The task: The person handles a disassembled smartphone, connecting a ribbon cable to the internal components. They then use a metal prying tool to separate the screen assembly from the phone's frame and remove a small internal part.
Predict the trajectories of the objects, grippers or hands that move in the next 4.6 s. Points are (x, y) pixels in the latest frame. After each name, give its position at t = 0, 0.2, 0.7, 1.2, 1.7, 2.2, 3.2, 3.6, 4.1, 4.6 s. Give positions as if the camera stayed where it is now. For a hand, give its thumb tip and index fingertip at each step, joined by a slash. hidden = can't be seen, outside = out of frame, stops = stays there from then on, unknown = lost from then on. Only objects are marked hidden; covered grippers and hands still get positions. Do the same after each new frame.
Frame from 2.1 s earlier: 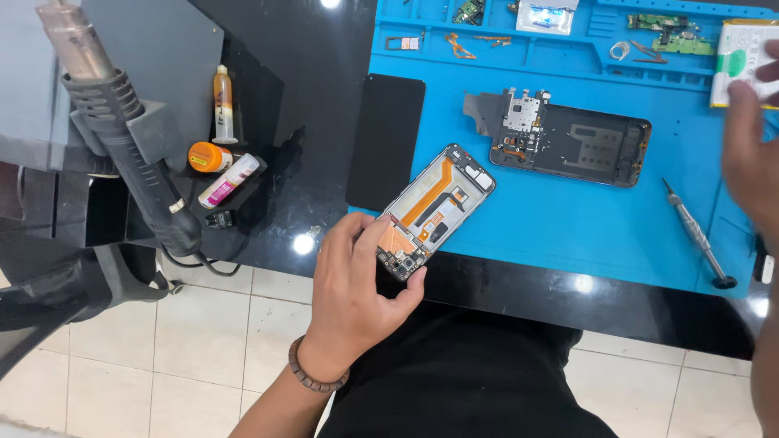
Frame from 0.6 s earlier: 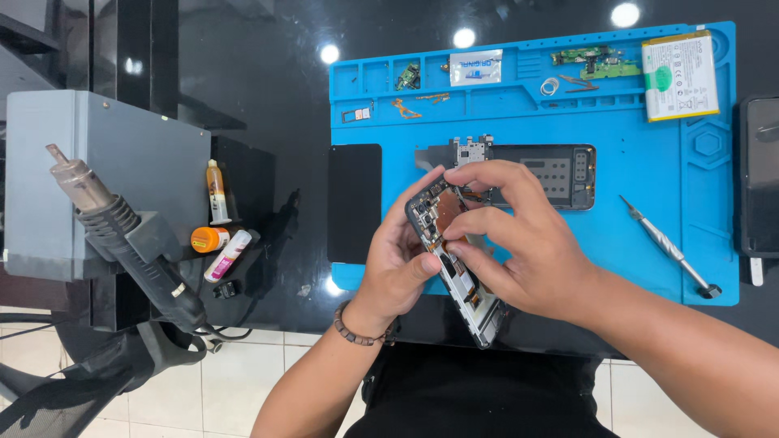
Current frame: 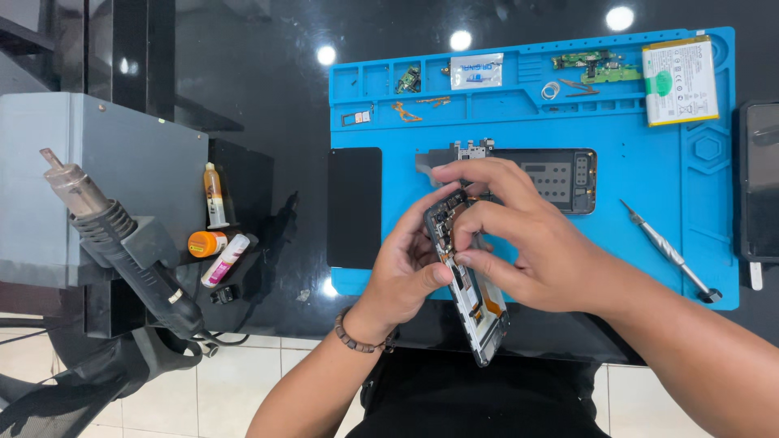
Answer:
smartphone frame with screen and orange ribbon cables: (467, 274) (465, 271) (454, 267) (450, 259) (452, 257) (452, 262) (425, 250) (431, 250) (440, 244) (436, 244)
left hand: (447, 273)/(452, 190) (443, 267)/(448, 186) (428, 255)/(442, 178) (429, 265)/(428, 175) (436, 281)/(430, 177) (432, 285)/(430, 180) (395, 248)/(406, 169) (407, 242)/(416, 169) (434, 255)/(435, 179) (428, 251)/(428, 178)
right hand: (457, 251)/(463, 254) (457, 248)/(466, 250) (455, 255)/(462, 251) (456, 262)/(451, 246) (447, 260)/(471, 246) (453, 267)/(472, 237) (462, 275)/(460, 270) (446, 266)/(435, 262) (451, 253)/(450, 258) (450, 259)/(452, 266)

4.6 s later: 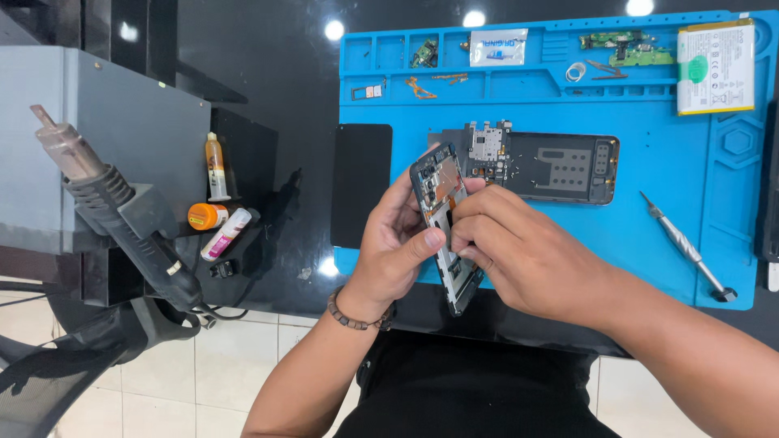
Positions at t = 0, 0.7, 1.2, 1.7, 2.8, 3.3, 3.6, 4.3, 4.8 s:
smartphone frame with screen and orange ribbon cables: (447, 227) (442, 226) (435, 221) (434, 221) (428, 216) (430, 214) (432, 215) (435, 216) (440, 225)
left hand: (439, 235)/(441, 158) (434, 229)/(442, 160) (424, 228)/(438, 167) (421, 220)/(444, 167) (415, 219)/(431, 163) (411, 211)/(435, 162) (417, 212)/(436, 161) (425, 213)/(435, 159) (430, 216)/(436, 161)
right hand: (460, 245)/(462, 251) (465, 253)/(462, 260) (452, 268)/(444, 239) (452, 260)/(449, 256) (447, 255)/(450, 247) (449, 252)/(442, 245) (449, 250)/(449, 249) (454, 244)/(452, 244) (459, 250)/(463, 254)

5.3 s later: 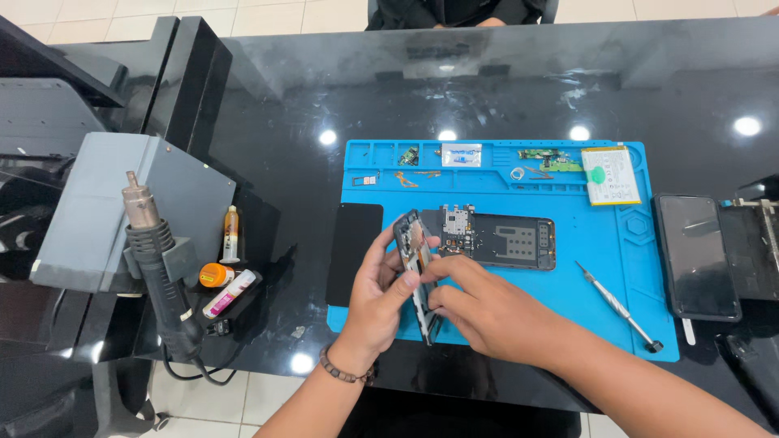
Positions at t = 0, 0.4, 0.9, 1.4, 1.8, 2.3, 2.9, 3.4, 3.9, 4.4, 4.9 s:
smartphone frame with screen and orange ribbon cables: (417, 276) (412, 289) (409, 277) (430, 277) (431, 272) (434, 270) (436, 270) (429, 267) stops
silver precision screwdriver: (618, 307) (618, 307) (611, 293) (603, 281) (491, 313) (479, 303) (475, 305) (484, 297) (605, 294) stops
left hand: (415, 273)/(408, 221) (415, 302)/(393, 231) (420, 294)/(410, 249) (435, 308)/(423, 255) (434, 307)/(421, 247) (433, 307)/(421, 246) (437, 305)/(423, 245) (431, 302)/(416, 244) (398, 271)/(421, 235) (424, 291)/(415, 238) (430, 291)/(411, 236)
right hand: (438, 307)/(440, 307) (444, 328)/(436, 322) (543, 303)/(552, 267) (604, 286)/(602, 276) (484, 316)/(480, 306) (460, 307)/(457, 301) (455, 310)/(448, 301) (473, 302)/(475, 291) (595, 298)/(582, 297) (459, 344)/(462, 309) (453, 333)/(454, 304)

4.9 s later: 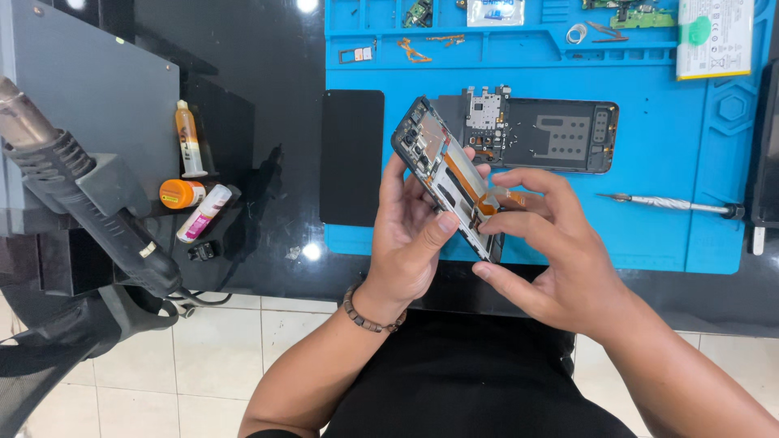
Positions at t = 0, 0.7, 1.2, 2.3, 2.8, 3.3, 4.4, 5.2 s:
smartphone frame with screen and orange ribbon cables: (449, 181) (448, 193) (432, 214) (463, 233) (482, 223) (478, 217) stops
black wallet: hidden hidden hidden hidden hidden (613, 426) (646, 355) (619, 381)
left hand: (452, 217)/(424, 141) (453, 226)/(393, 138) (381, 194)/(419, 133) (441, 286)/(417, 204) (449, 265)/(425, 202) (535, 402)/(565, 394) (634, 373)/(701, 365) (606, 336)/(617, 321)
right hand: (477, 265)/(481, 230) (496, 262)/(486, 234) (509, 227)/(480, 225) (518, 401)/(519, 383) (501, 367)/(544, 351) outside (685, 340)/(633, 315) (624, 393)/(603, 352)

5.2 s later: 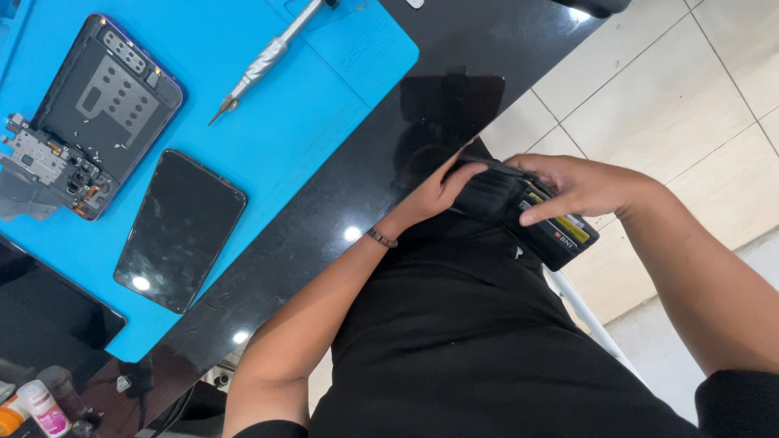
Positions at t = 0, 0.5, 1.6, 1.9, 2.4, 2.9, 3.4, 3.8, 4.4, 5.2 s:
black wallet: (521, 207) (518, 189) (506, 203) (490, 209) (500, 203) (508, 211) (501, 209) (500, 208) (493, 205) (489, 206)
left hand: (479, 173)/(483, 146) (467, 201)/(481, 176) (447, 211)/(456, 188) (444, 212)/(445, 201) (462, 203)/(463, 199) (470, 202)/(479, 196) (452, 200)/(460, 204) (452, 201)/(453, 200) (246, 155)/(212, 130) (96, 425)/(93, 404)
right hand: (524, 221)/(494, 188) (502, 165)/(508, 161) (487, 186)/(498, 176) (491, 190)/(496, 185) (482, 179)/(493, 179) (491, 184)/(506, 186) (515, 189)/(490, 174) (480, 186)/(493, 185) (497, 219)/(475, 140) (496, 242)/(510, 221)

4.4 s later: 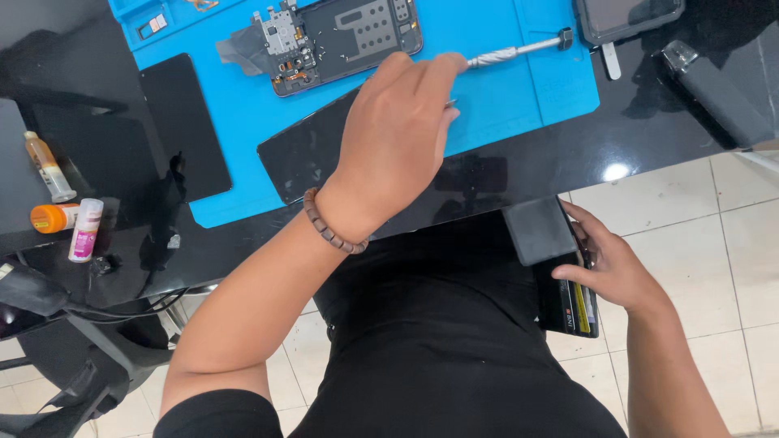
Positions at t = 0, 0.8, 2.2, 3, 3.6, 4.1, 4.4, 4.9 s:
smartphone frame with screen and orange ribbon cables: (331, 139) (331, 139) (331, 139) (331, 139) (298, 149) (305, 100) (279, 94) (279, 99)
metal prying pick: (452, 102) (449, 103) (449, 103) (449, 103) (441, 102) (432, 96) (370, 73) (336, 52)
left hand: (448, 106)/(459, 74) (239, 231)/(247, 215) (195, 215)/(200, 196) (253, 197)/(204, 157) (248, 199)/(175, 122) (207, 142)/(221, 16) (141, 99)/(242, 15) (113, 86)/(231, 15)
right hand: (555, 270)/(561, 202) (530, 296)/(554, 282) (536, 298)/(519, 297) (533, 303)/(530, 306) (441, 116)/(449, 96) (425, 98)/(434, 81) (335, 57)/(340, 58) (313, 22)/(297, 27)

